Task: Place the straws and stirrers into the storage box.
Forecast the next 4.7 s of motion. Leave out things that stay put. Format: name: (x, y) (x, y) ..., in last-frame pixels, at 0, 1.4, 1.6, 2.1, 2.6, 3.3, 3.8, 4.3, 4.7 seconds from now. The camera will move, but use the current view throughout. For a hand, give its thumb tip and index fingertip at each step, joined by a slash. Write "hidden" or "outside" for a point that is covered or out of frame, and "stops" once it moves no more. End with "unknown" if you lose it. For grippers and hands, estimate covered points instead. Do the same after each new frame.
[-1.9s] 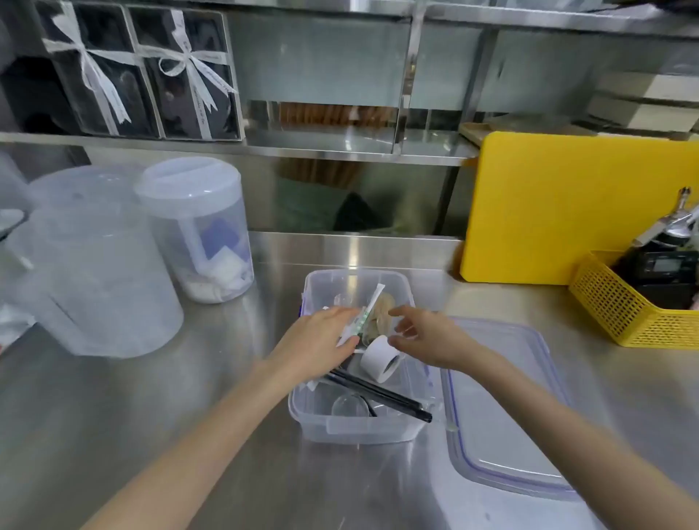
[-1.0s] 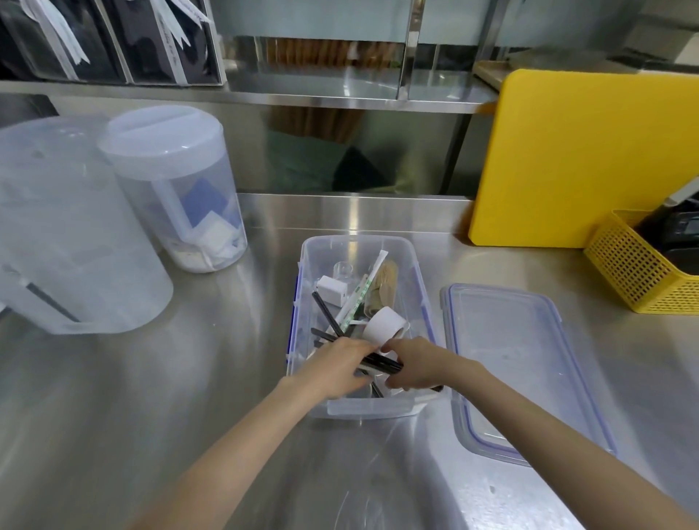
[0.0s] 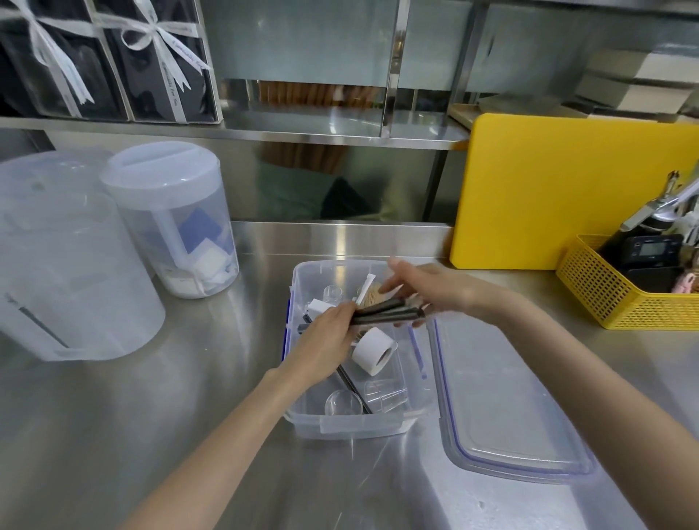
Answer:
bundle of wrapped black straws: (366, 316) (277, 272) (291, 269) (286, 268) (241, 274) (244, 277) (270, 276) (293, 269) (298, 268)
single wrapped black straw: (342, 374) (340, 308) (333, 269) (294, 270) (253, 275) (258, 278) hidden hidden hidden
white and green paper-wrapped straws: (364, 292) (364, 292) (364, 292) (364, 292) (364, 292) (308, 278) (325, 262) (292, 240) (294, 245)
left hand: (357, 317)/(359, 313) (291, 269)/(306, 288) (309, 266)/(323, 271) (297, 262)/(319, 269) (249, 262)/(261, 270) (255, 266)/(268, 272) (298, 261)/(299, 286) (328, 264)/(318, 264) (322, 264)/(316, 257)
right hand: (384, 258)/(377, 294) (341, 314)/(344, 305) (334, 292)/(335, 277) (326, 290)/(319, 289) (309, 349)/(326, 335) (318, 344)/(332, 328) (353, 308)/(353, 289) (328, 313)/(318, 309) (330, 301)/(323, 285)

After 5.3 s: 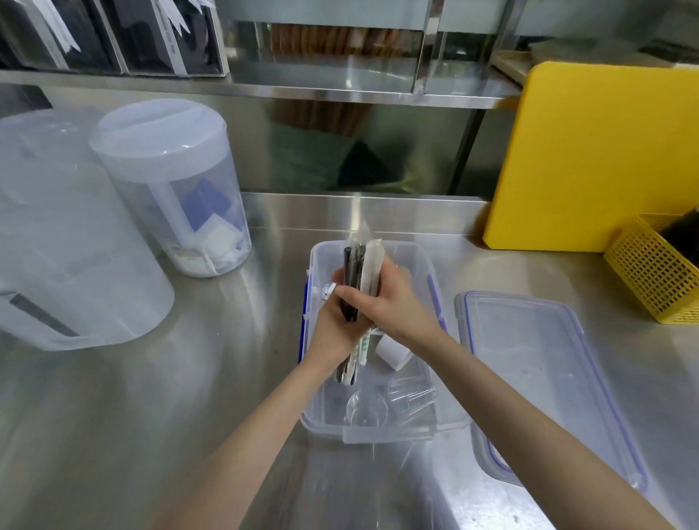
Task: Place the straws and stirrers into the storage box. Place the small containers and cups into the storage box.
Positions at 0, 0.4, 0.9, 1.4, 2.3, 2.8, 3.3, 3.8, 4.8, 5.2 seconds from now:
bundle of wrapped black straws: (356, 301) (353, 316) (354, 323) (343, 334) (333, 342) (333, 347) (335, 351) (341, 359) stops
white and green paper-wrapped straws: (368, 295) (359, 350) (357, 360) (351, 357) (346, 336) (345, 331) hidden hidden hidden hidden
white charger block: (342, 300) (342, 300) (342, 300) (342, 300) (342, 300) (350, 295) (363, 275) (379, 274) (397, 276) (398, 276)
black plastic spoon: (363, 336) (363, 336) (363, 336) (363, 336) (363, 336) (363, 336) (363, 336) (363, 336) (367, 324) (366, 317)
left hand: (374, 304)/(366, 279) (378, 308)/(372, 289) (375, 315)/(377, 300) (367, 310)/(353, 299) (337, 326)/(331, 325) (336, 326)/(329, 324) (344, 340)/(330, 324) (349, 356)/(330, 307) (350, 334)/(352, 326) (352, 328)/(355, 315)
right hand: (337, 286)/(345, 260) (339, 279)/(349, 216) (339, 293)/(345, 254) (335, 291)/(346, 287) (354, 280)/(350, 282) (354, 302)/(351, 284) (371, 285)/(371, 262) (387, 279)/(388, 257) (402, 282)/(405, 260) (404, 281)/(406, 259)

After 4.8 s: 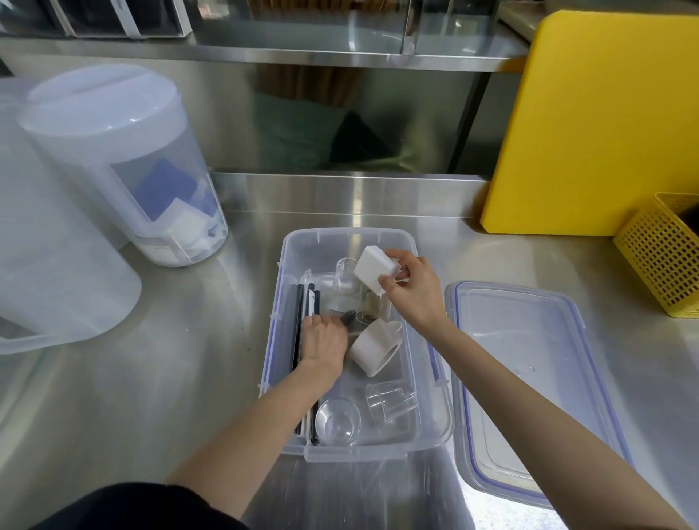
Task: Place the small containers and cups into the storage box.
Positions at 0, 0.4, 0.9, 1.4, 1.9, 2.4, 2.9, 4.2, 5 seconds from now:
white charger block: (375, 269) (376, 270) (379, 269) (380, 286) (383, 294) (381, 304) (384, 306) (346, 362) (347, 371)
small white plastic spoon: (375, 327) (375, 327) (355, 303) (318, 337) (314, 347) (314, 360) (318, 334) hidden hidden
black plastic spoon: (346, 319) (344, 314) (320, 305) hidden hidden hidden hidden hidden hidden
left hand: (327, 330)/(331, 320) (328, 324)/(333, 308) (310, 317)/(310, 314) (312, 362)/(312, 355) (312, 378)/(293, 346) (307, 367)/(303, 332) (318, 361)/(309, 313) (345, 364)/(345, 333) (338, 358)/(337, 340)
right hand: (382, 275)/(386, 250) (383, 275)/(387, 249) (386, 273)/(391, 246) (387, 287)/(390, 257) (392, 295)/(395, 264) (390, 303)/(394, 269) (395, 309)/(398, 278) (357, 361)/(348, 332) (370, 368)/(371, 349)

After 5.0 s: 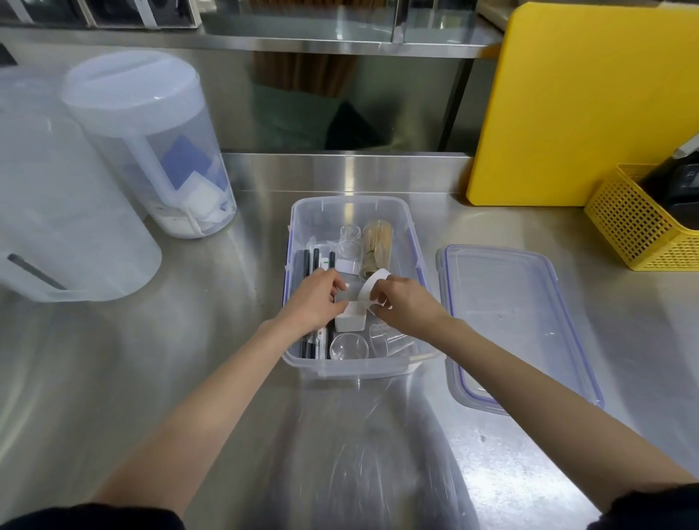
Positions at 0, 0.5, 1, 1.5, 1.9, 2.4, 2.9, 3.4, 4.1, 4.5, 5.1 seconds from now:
small clear plastic cup: (348, 349) (350, 346) (360, 320) (349, 319) (356, 312) (354, 287) (321, 231) (310, 232) (353, 258) (365, 273) (356, 317)
small clear plastic cup: (390, 339) (392, 337) (402, 283) (373, 295) (364, 302) (357, 284) (321, 228) (310, 229) (353, 255) (365, 269) (356, 315)
small clear plastic cup: (349, 240) (349, 240) (349, 240) (349, 240) (349, 240) (349, 240) hidden hidden (367, 214) (367, 263) (356, 312)
left hand: (345, 299)/(343, 287) (345, 336)/(353, 332) (346, 306)/(358, 298) (345, 304)/(357, 300) (348, 309)/(364, 296) (364, 305)/(359, 269) (329, 243)/(314, 221) (318, 242)/(303, 224) (365, 272)/(353, 246) (374, 287)/(360, 261) (365, 339)/(358, 294)
right hand: (373, 306)/(373, 293) (387, 321)/(386, 300) (419, 264)/(409, 264) (381, 274)/(365, 275) (373, 287)/(360, 280) (366, 262)/(359, 268) (355, 243)/(348, 220) (344, 241)/(336, 226) (376, 220)/(373, 190) (371, 276)/(376, 228) (371, 306)/(363, 294)

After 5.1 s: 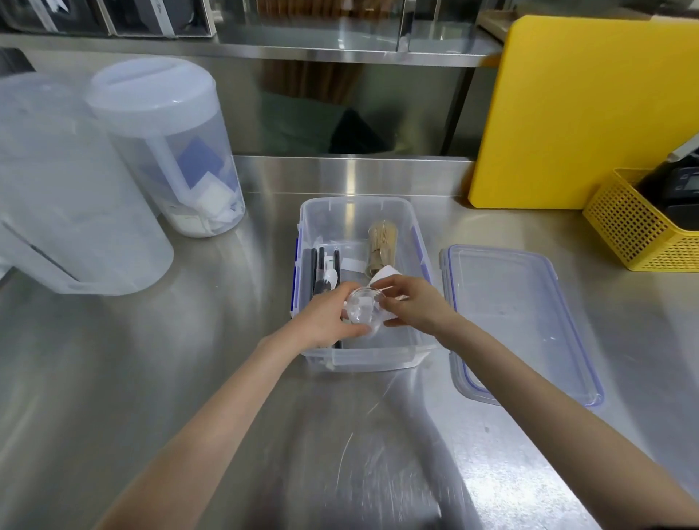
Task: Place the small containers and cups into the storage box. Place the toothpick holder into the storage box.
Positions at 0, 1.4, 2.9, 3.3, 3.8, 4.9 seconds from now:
white tape roll: (386, 281) (391, 307) (401, 331) stops
small clear plastic cup: (364, 309) (362, 332) stops
small clear plastic cup: (364, 307) (362, 331) stops
small clear plastic cup: (364, 305) (362, 330) stops
clear toothpick holder: (382, 246) (382, 246) (380, 244) (380, 250) (389, 285) (397, 286)
left hand: (373, 330)/(365, 288) (346, 321)/(352, 314) (358, 250)/(358, 250) (375, 254)/(364, 242) (390, 290)/(370, 261) (453, 257)/(439, 236)
right hand: (379, 299)/(370, 288) (379, 305)/(382, 286) (373, 244)/(385, 225) (368, 242)/(379, 215) (379, 273)/(383, 248) (472, 254)/(476, 232)

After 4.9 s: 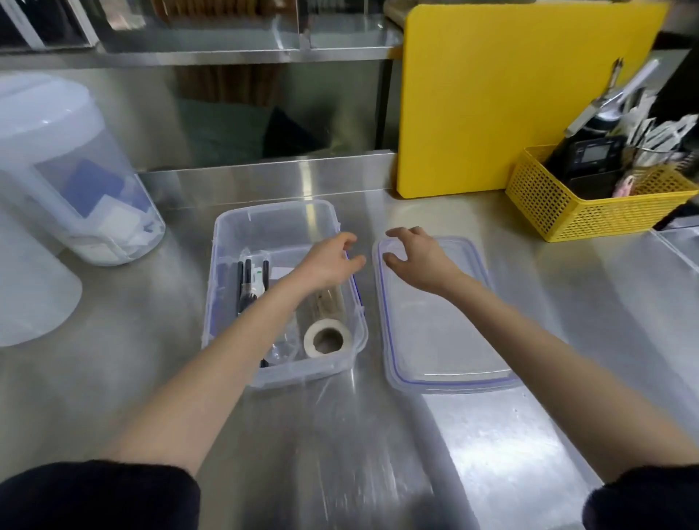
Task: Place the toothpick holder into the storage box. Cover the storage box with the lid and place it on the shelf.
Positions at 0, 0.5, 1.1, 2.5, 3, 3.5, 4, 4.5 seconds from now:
clear box lid with blue seal: (446, 314) (443, 312) (445, 310) (283, 275) (285, 277) (285, 275) (290, 276) (296, 279)
left hand: (364, 257)/(353, 236) (431, 322)/(398, 289) (426, 332)/(394, 300) (215, 319)/(218, 292) (222, 312)/(206, 295) (219, 305)/(215, 299) (221, 308)/(212, 292) (219, 271)/(210, 260)
right hand: (383, 251)/(388, 227) (494, 323)/(513, 307) (513, 331)/(518, 347) (352, 289)/(349, 301) (351, 292)/(347, 312) (353, 288)/(358, 309) (342, 281)/(349, 285) (333, 241)/(341, 232)

